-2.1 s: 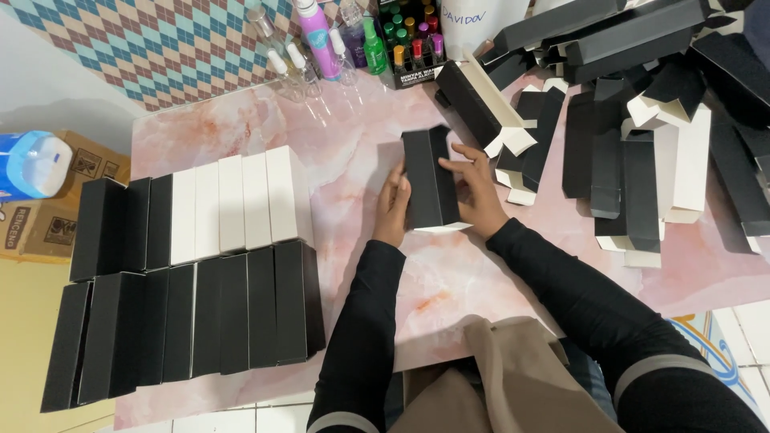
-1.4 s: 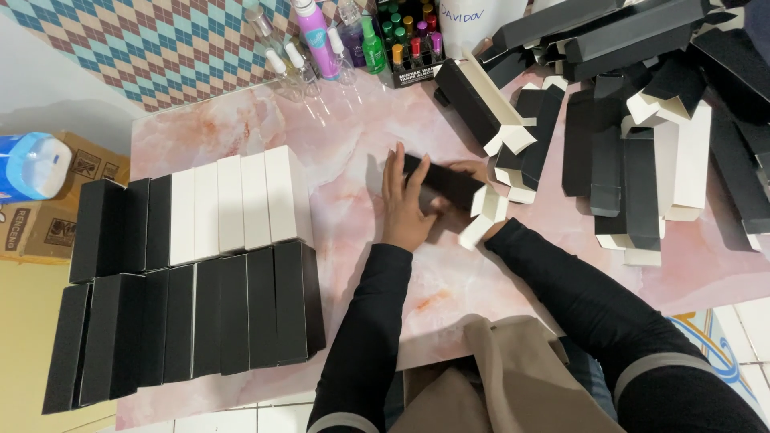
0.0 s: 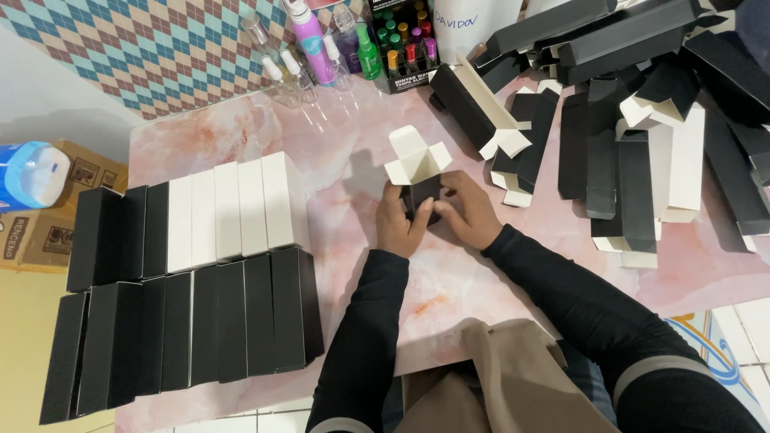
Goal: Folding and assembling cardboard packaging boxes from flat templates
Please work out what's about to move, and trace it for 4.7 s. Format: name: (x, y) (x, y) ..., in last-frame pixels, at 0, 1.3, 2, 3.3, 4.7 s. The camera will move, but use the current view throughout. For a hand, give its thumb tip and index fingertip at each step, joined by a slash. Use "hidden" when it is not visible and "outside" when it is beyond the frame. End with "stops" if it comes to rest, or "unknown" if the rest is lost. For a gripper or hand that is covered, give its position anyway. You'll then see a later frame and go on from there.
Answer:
black cardboard packaging box: (422, 186) (443, 216) (441, 212) (440, 206) (443, 217)
left hand: (430, 202)/(403, 173) (440, 233)/(426, 207) (432, 229)/(432, 215) (445, 234)/(426, 191) (449, 238)/(440, 221)
right hand: (435, 202)/(436, 181) (452, 232)/(463, 210) (447, 222)/(444, 212) (452, 218)/(446, 187) (464, 219)/(461, 216)

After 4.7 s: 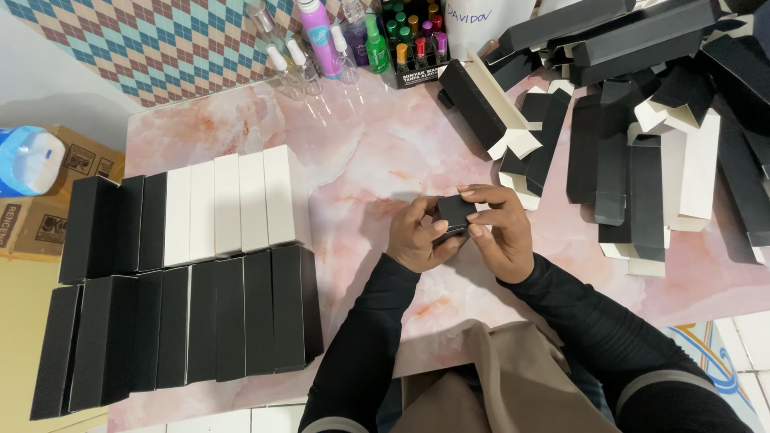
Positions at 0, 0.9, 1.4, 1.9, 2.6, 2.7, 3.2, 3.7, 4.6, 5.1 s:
black cardboard packaging box: (452, 219) (436, 219) (428, 224) (430, 224) (437, 247) (437, 251) (435, 247) (422, 242) (181, 338) (123, 337)
left hand: (456, 240)/(450, 223) (418, 185)/(400, 170) (420, 185)/(416, 175) (419, 187)/(410, 165) (457, 301)/(422, 243) (458, 309)/(438, 254) (458, 307)/(441, 260) (429, 302)/(418, 278) (190, 410)/(139, 432) (149, 383)/(109, 402)
right hand: (475, 222)/(471, 219) (436, 208)/(437, 185) (429, 219)/(436, 171) (431, 203)/(440, 171) (429, 228)/(433, 190) (428, 233)/(431, 194) (435, 194)/(433, 191) (435, 197)/(434, 185) (176, 297)/(164, 278) (124, 300)/(112, 285)

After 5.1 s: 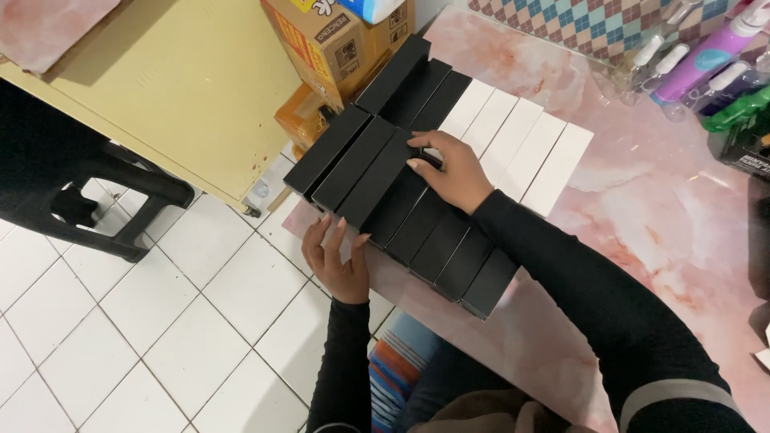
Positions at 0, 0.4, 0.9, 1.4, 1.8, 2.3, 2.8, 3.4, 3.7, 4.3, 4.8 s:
black cardboard packaging box: outside outside outside outside outside outside outside outside outside (632, 300) (619, 292)
left hand: (366, 229)/(344, 220) (362, 228)/(341, 218) (402, 255)/(373, 256) (723, 395)/(759, 363) (677, 418)/(727, 381) (672, 416)/(714, 374) outside outside outside (683, 304)/(671, 231) (668, 289)/(667, 258)
right hand: (410, 158)/(409, 140) (408, 163)/(406, 144) (476, 192)/(471, 167) (663, 345)/(673, 327) (695, 399)/(688, 381) (694, 397)/(684, 379) outside outside outside (659, 310)/(670, 297) (674, 267)/(677, 265)

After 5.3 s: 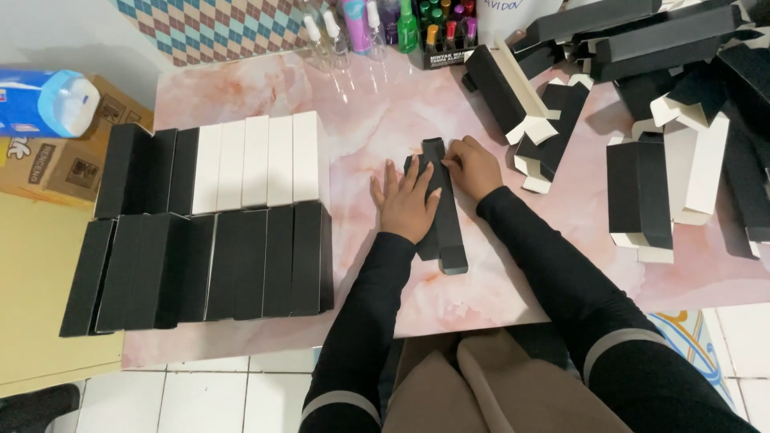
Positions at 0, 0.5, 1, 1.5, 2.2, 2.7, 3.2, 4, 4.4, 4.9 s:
black cardboard packaging box: (438, 207) (436, 204) (437, 203) (420, 186) (428, 203) (431, 204) (431, 204) (432, 204) (428, 203) (431, 221)
left hand: (439, 188)/(430, 165) (437, 187)/(429, 165) (438, 188)/(428, 164) (414, 174)/(414, 152) (430, 183)/(428, 162) (435, 185)/(431, 165) (435, 184)/(431, 164) (441, 187)/(417, 153) (425, 180)/(411, 146) (420, 178)/(404, 149)
right hand: (444, 162)/(450, 160) (455, 206)/(462, 202) (457, 240)/(465, 232) (432, 218)/(422, 186) (434, 198)/(433, 193) (444, 154)/(448, 153) (449, 185)/(457, 184) (450, 194)/(458, 178) (433, 165)/(442, 152) (434, 173)/(432, 170)

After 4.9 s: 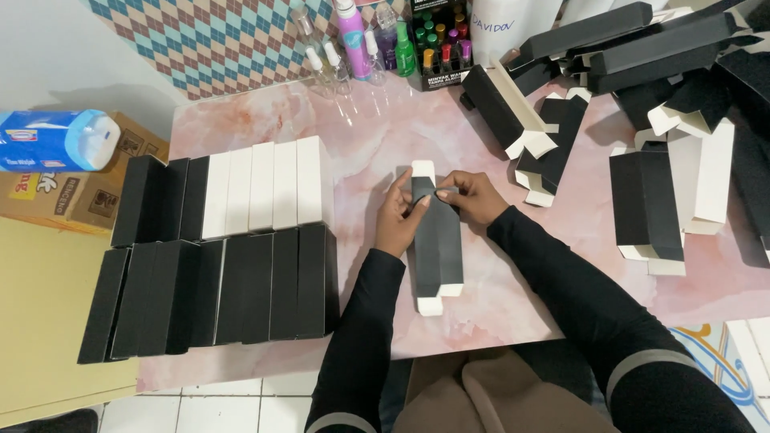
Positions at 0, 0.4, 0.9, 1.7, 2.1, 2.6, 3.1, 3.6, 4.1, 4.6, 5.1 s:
black cardboard packaging box: (437, 239) (439, 245) (452, 248) (453, 250) (453, 241) (449, 249) (436, 185) (440, 187) (430, 213) (430, 234) (431, 236)
left hand: (422, 198)/(406, 170) (429, 206)/(415, 179) (432, 206)/(429, 198) (433, 201)/(425, 190) (432, 198)/(428, 210) (442, 207)/(433, 171) (400, 187)/(381, 164) (395, 185)/(423, 179) (423, 202)/(394, 168) stops
right hand: (437, 193)/(435, 190) (437, 192)/(438, 194) (438, 189)/(440, 193) (437, 193)/(435, 197) (442, 184)/(442, 189) (434, 191)/(435, 198) (442, 179)/(442, 179) (436, 182)/(440, 185) (460, 164)/(456, 146) (433, 189)/(435, 189) (435, 195)/(434, 159)

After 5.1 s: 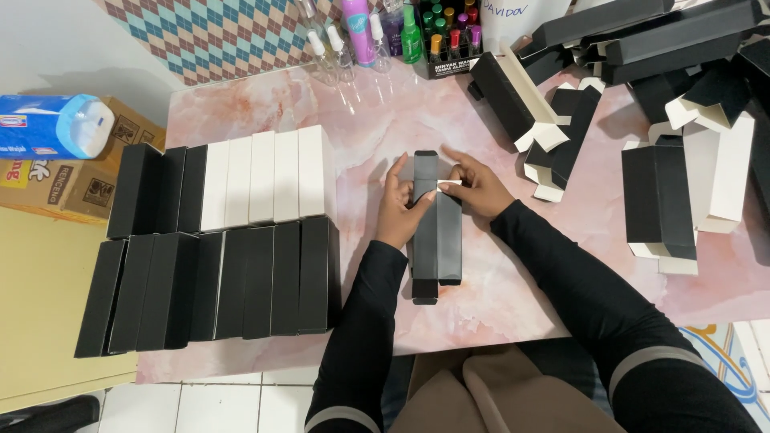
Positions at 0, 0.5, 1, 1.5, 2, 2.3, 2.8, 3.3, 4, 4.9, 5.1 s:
black cardboard packaging box: (437, 230) (441, 235) (441, 238) (443, 243) (439, 234) (437, 218) (436, 216) (433, 208) (433, 183) stops
left hand: (429, 194)/(404, 157) (438, 192)/(433, 181) (440, 201)/(433, 181) (429, 185)/(432, 193) (409, 177)/(419, 193) (430, 183)/(420, 164) (435, 194)/(408, 158) (431, 188)/(400, 153) (437, 194)/(409, 158) (427, 187)/(430, 171) (442, 198)/(434, 174)
right hand: (441, 188)/(441, 150) (439, 183)/(432, 178) (437, 186)/(435, 187) (436, 187)/(438, 194) (441, 180)/(440, 181) (452, 164)/(448, 163) (460, 159)/(457, 169) (444, 177)/(447, 154) (453, 162)/(454, 160) (449, 175)/(452, 152) (447, 177)/(454, 159)

